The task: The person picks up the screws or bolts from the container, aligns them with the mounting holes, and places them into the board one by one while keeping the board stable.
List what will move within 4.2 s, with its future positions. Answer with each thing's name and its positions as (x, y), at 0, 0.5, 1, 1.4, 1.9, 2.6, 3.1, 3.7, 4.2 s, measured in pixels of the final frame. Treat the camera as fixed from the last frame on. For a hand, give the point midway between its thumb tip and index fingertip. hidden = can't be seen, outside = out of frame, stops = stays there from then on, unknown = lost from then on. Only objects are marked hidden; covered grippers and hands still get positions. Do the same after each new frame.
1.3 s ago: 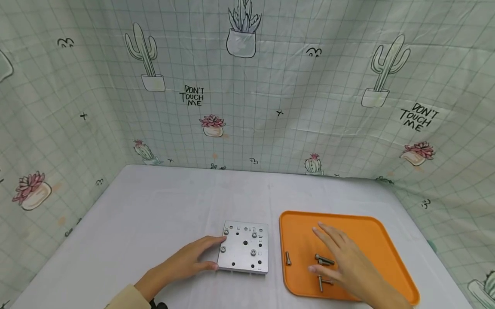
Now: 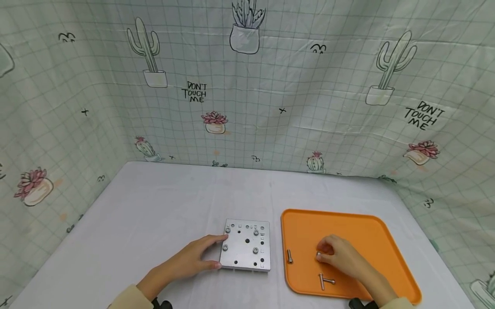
silver socket-head bolt: (319, 255) (321, 251) (322, 248) (324, 245) (304, 233) (274, 226) (264, 224) stops
right hand: (316, 252) (318, 252) (320, 250) (322, 243) (303, 227) (275, 218) (267, 217) (266, 219) (265, 221)

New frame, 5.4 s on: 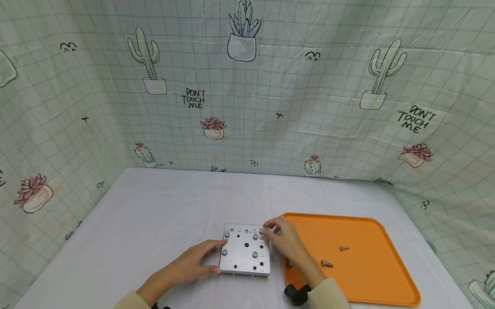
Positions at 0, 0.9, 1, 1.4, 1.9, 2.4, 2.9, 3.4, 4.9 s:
silver socket-head bolt: (326, 264) (326, 264) (326, 264) (326, 264) (324, 263) (323, 262) (323, 262) (320, 260) (282, 238)
right hand: (265, 228) (296, 239) (302, 239) (317, 248) (322, 258) (322, 260) (323, 260) (322, 257) (282, 237)

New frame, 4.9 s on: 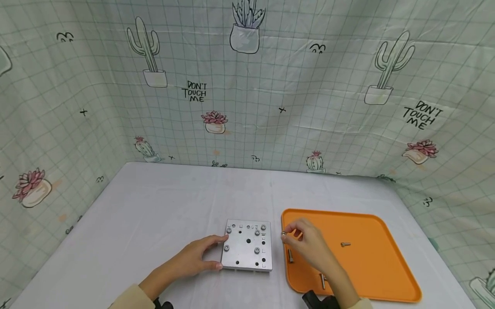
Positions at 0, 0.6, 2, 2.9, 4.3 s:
silver socket-head bolt: (284, 235) (266, 233) (264, 239) stops
right hand: (284, 234) (268, 234) (266, 240) (282, 234) (334, 267)

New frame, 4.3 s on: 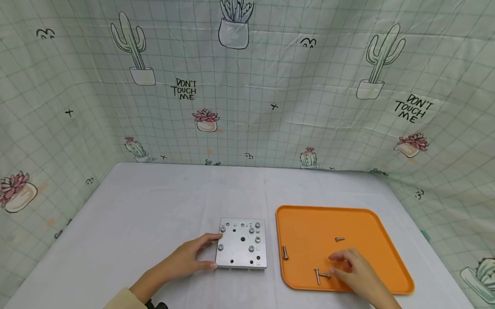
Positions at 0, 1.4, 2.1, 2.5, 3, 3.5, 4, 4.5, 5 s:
slender silver screw: (325, 276) (325, 275) (320, 264) (304, 255) (276, 252) (260, 253) stops
right hand: (328, 263) (327, 275) (322, 262) (306, 253) (279, 249) (263, 250) (260, 253) stops

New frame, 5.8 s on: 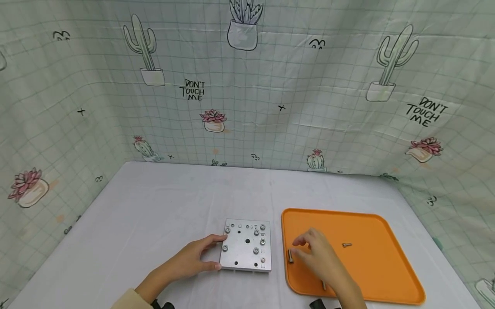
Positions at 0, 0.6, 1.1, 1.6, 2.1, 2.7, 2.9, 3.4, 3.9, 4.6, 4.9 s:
thick silver bolt: (290, 256) (289, 255) (291, 256) (292, 255) (291, 253) (266, 239) (260, 236) (249, 237) (248, 239) stops
right hand: (293, 247) (292, 257) (293, 260) (295, 260) (295, 252) (271, 237) (263, 234) (252, 235) (250, 238) (251, 238) (267, 232)

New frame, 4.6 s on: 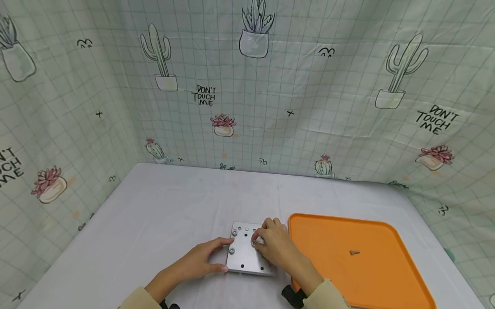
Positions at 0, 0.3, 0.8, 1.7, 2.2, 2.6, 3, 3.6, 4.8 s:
short silver screw: (354, 252) (354, 252) (354, 252) (354, 252) (354, 251) (353, 251) (352, 251) (345, 246) (273, 260)
right hand: (258, 241) (274, 235) (316, 233) (349, 246) (349, 249) (351, 250) (352, 249) (345, 244) (274, 260)

